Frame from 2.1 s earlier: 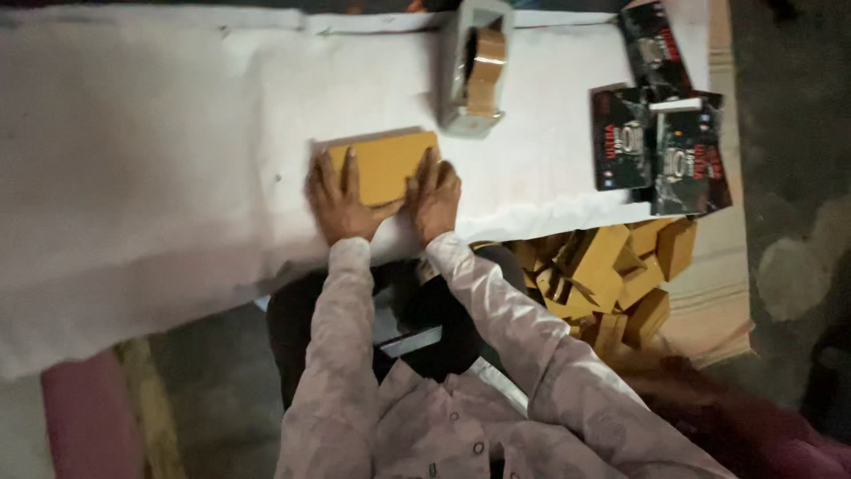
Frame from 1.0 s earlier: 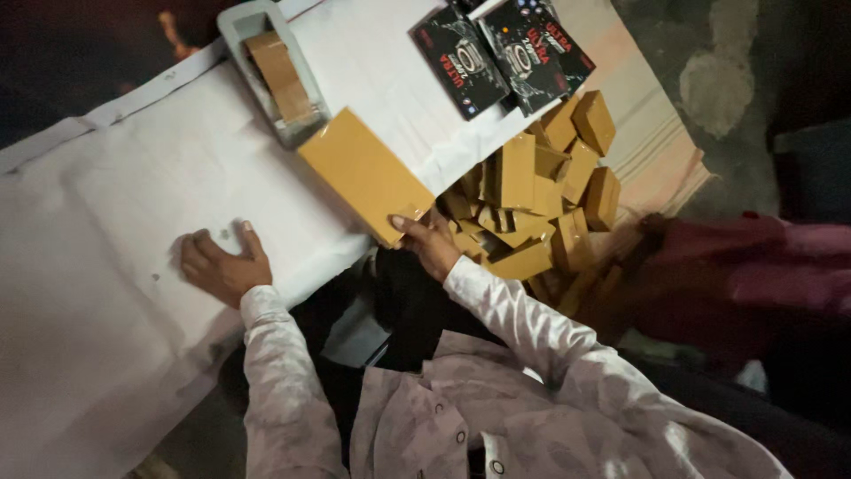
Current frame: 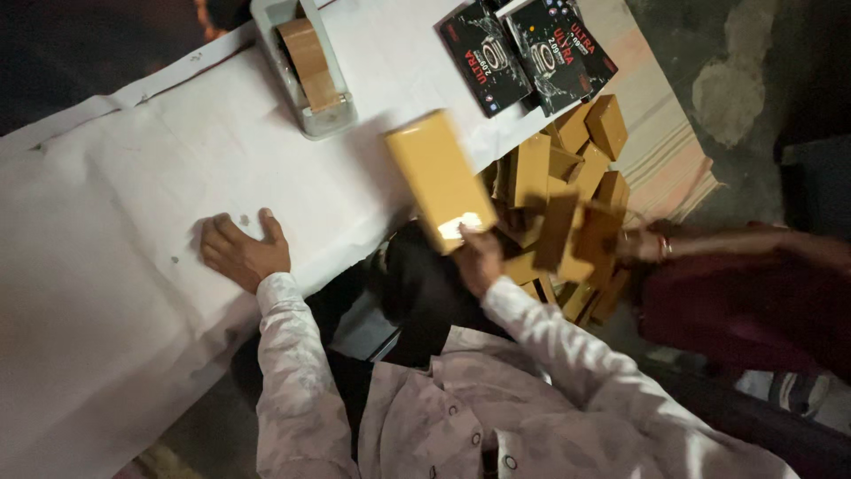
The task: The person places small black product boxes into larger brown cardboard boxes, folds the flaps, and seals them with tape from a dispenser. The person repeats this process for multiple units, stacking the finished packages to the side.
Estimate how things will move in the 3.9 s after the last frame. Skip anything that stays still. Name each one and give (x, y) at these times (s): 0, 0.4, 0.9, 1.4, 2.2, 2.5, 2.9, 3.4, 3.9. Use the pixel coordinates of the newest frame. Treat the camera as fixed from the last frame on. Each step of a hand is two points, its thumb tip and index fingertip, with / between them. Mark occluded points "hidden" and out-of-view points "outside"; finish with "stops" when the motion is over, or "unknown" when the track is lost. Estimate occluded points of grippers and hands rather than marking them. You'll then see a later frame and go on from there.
brown cardboard box: (440, 180) (409, 268) (519, 165) (590, 148) stops
brown cardboard box: hidden (544, 178) (544, 178) (544, 178) (339, 176) (269, 188) (279, 178) (275, 176) (268, 192)
black ULTRA product box: (548, 56) (548, 56) (548, 56) (548, 56) (548, 56) (548, 56) (550, 41) (550, 17) (265, 206)
left hand: (265, 212)/(225, 218) (264, 212)/(230, 216) (257, 221)/(221, 227) (251, 216)/(215, 221) (203, 232)/(210, 222) (189, 244)/(197, 227) (208, 235)/(216, 223) (192, 235)/(195, 225) (209, 212)/(216, 218)
right hand: (466, 226)/(459, 212) (455, 303)/(449, 284) (525, 222)/(518, 230) (595, 170)/(588, 184) (390, 146)/(385, 142) (279, 149)/(274, 124) (501, 62)/(542, 39) (513, 69)/(583, 20) (299, 181)/(256, 156)

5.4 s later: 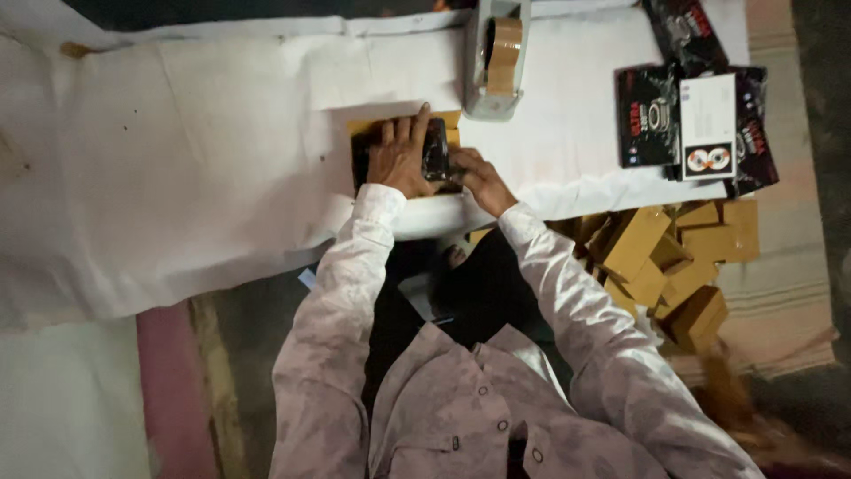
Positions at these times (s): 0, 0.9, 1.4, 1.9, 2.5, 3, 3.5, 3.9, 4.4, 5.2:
brown cardboard box: (406, 156) (418, 159) (405, 170) (418, 164) (426, 154) (445, 138) (443, 147) (432, 149) (428, 152) (437, 166)
black ULTRA product box: (406, 150) (412, 164) (409, 171) (417, 156) hidden hidden hidden hidden hidden hidden
strip of brown tape: hidden hidden hidden hidden hidden hidden (507, 102) (493, 108) (463, 146) hidden
left hand: (439, 188)/(422, 106) (452, 188)/(447, 160) (436, 179)/(432, 155) (414, 184)/(379, 158) (456, 199)/(440, 140) (482, 182)/(490, 106) (474, 188)/(474, 106) (443, 194)/(429, 121) (438, 196)/(408, 126) (446, 196)/(401, 122)
right hand: (458, 178)/(446, 162) (481, 166)/(478, 155) (475, 176)/(484, 155) (453, 178)/(471, 171) (507, 134)/(511, 134) (514, 75)/(526, 78) (505, 121)/(511, 122) (493, 112)/(496, 116) (486, 157)/(480, 136) (455, 154)/(471, 119)

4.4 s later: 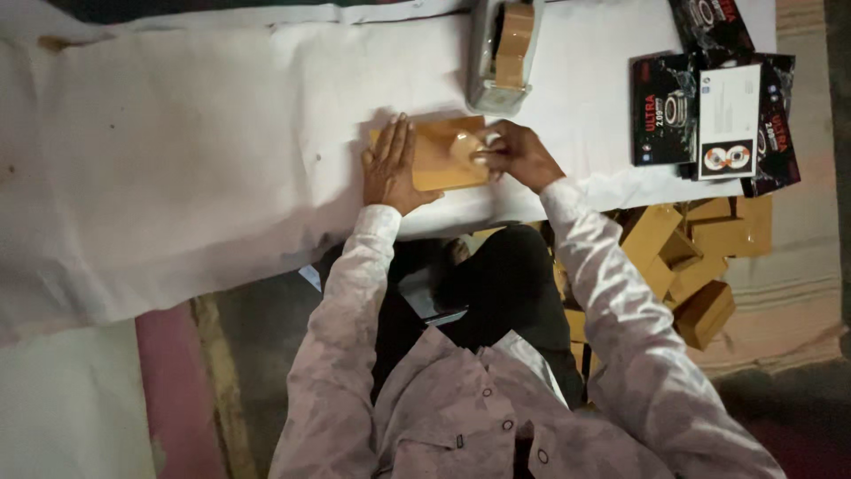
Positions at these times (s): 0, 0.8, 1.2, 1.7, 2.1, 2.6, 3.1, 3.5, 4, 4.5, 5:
brown cardboard box: (429, 154) (439, 168) (450, 161) (437, 175) (418, 160) (439, 184) (420, 175) (423, 158) (424, 170) (420, 176) (415, 165)
left hand: (438, 199)/(409, 127) (446, 199)/(402, 123) (433, 176)/(410, 119) (461, 229)/(404, 173) (423, 202)/(403, 181) (458, 168)/(449, 123) (392, 170)/(347, 160) (397, 139)/(384, 134) (396, 135)/(385, 143) (423, 211)/(396, 138) (406, 204)/(392, 138)
right hand: (488, 161)/(483, 139) (456, 156)/(474, 121) (413, 226)/(422, 160) (405, 162)/(414, 108) (387, 166)/(404, 117) (447, 242)/(436, 220) (452, 153)/(469, 127) (405, 141)/(409, 135) (425, 136)/(436, 132) (440, 165)/(453, 130) (450, 199)/(439, 135)

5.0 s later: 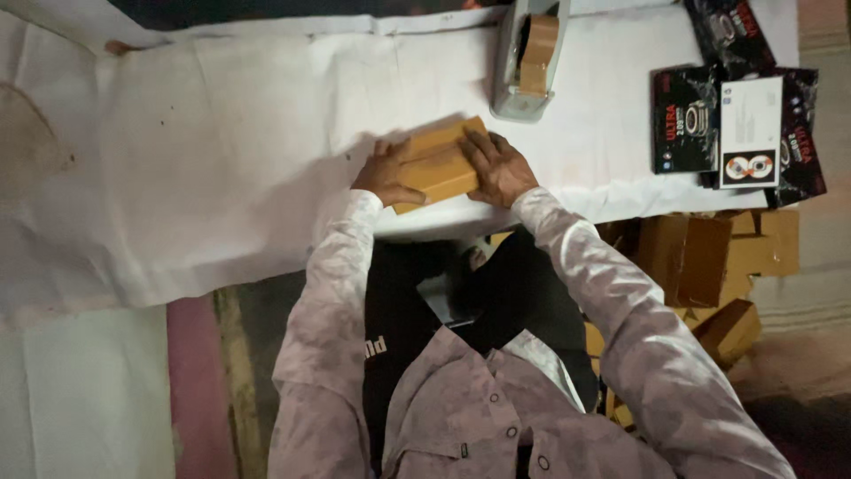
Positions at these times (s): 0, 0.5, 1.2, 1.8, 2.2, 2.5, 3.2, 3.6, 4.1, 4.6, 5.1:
left hand: (427, 201)/(414, 138) (398, 145)/(380, 132) (410, 137)/(392, 130) (418, 142)/(392, 132) (420, 143)/(390, 138) (419, 140)/(392, 133) (419, 139)/(393, 136) (418, 140)/(391, 135) (417, 140)/(391, 137) (417, 139)/(394, 131) (416, 142)/(397, 132)
right hand: (469, 197)/(460, 134) (433, 150)/(436, 126) (442, 147)/(467, 109) (425, 154)/(467, 126) (426, 147)/(469, 125) (426, 148)/(466, 128) (424, 145)/(468, 123) (422, 145)/(468, 120) (444, 135)/(466, 122) (424, 142)/(435, 126) (420, 141)/(434, 126)

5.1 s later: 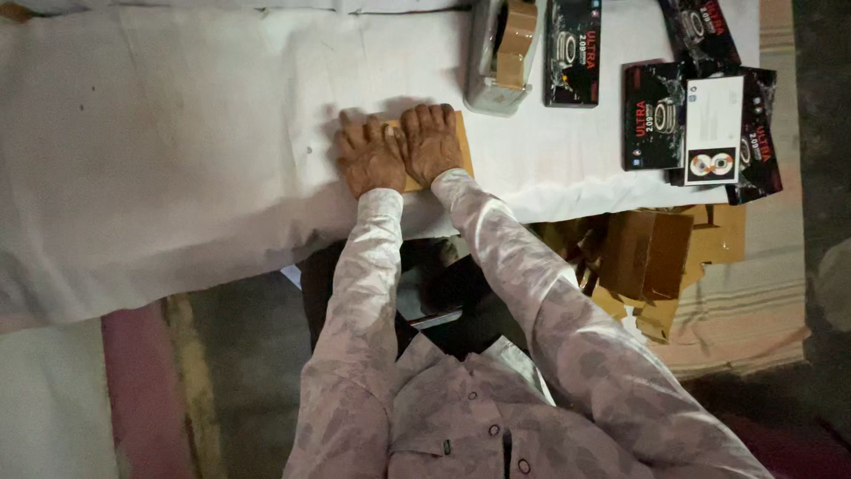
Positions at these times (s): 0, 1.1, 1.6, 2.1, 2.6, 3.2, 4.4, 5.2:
brown cardboard box: (410, 152) (469, 204) (738, 281) (746, 252) (736, 224) stops
brown cardboard box: (645, 254) (645, 254) (645, 254) (645, 254) (680, 256) (454, 166) (449, 154) (453, 150)
black ULTRA product box: (573, 51) (573, 51) (573, 51) (573, 51) (573, 51) (573, 51) (457, 169) (446, 159)
left hand: (392, 131)/(372, 120) (465, 188)/(439, 164) (435, 243)/(434, 240) (429, 248)/(428, 241) (436, 241)/(433, 236) (441, 171)/(415, 130) (424, 183)/(395, 123) (444, 184)/(400, 138)
right hand: (397, 131)/(412, 114) (521, 221)/(517, 216) (767, 338)/(754, 324) (758, 282)/(749, 283) (699, 281)/(703, 283) (559, 112)/(560, 107) (473, 213)/(462, 148) (469, 187)/(481, 156)

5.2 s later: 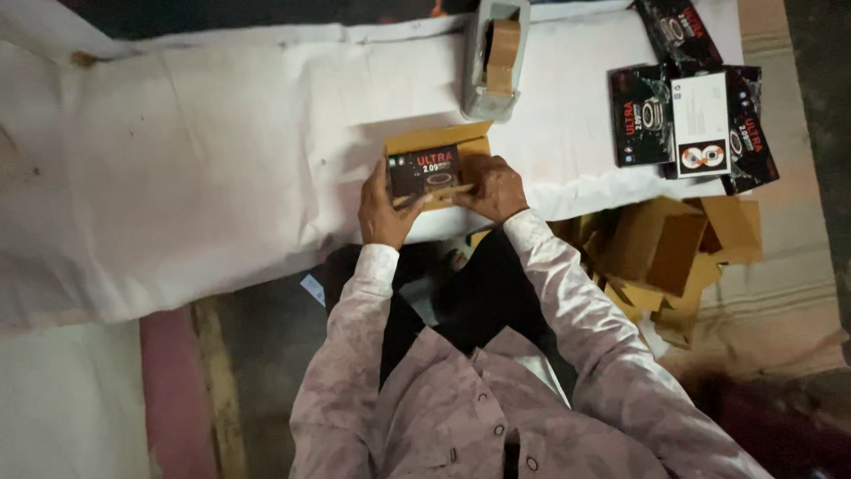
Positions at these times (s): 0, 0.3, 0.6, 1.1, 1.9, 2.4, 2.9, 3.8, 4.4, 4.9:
brown cardboard box: (437, 165) (446, 167) (453, 169) (454, 174) (438, 155) (443, 152) (444, 148) (442, 150) (432, 167) (426, 168)
black ULTRA product box: (425, 172) (437, 172) (440, 176) (439, 184) (441, 149) hidden hidden hidden hidden hidden
left hand: (427, 196)/(381, 155) (427, 200)/(398, 159) (442, 214)/(390, 155) (409, 180)/(396, 153) (434, 180)/(401, 128) (453, 201)/(447, 128) (456, 193)/(474, 119) (457, 193)/(461, 119) (451, 208)/(447, 128) (425, 211)/(409, 148)
right hand: (452, 197)/(461, 168) (457, 208)/(467, 159) (473, 219)/(462, 200) (478, 228)/(473, 214) (469, 160)/(499, 133) (482, 174)/(504, 140) (510, 89)/(521, 84) (490, 121)/(493, 134) (488, 125)/(495, 136) (483, 121)/(489, 129)

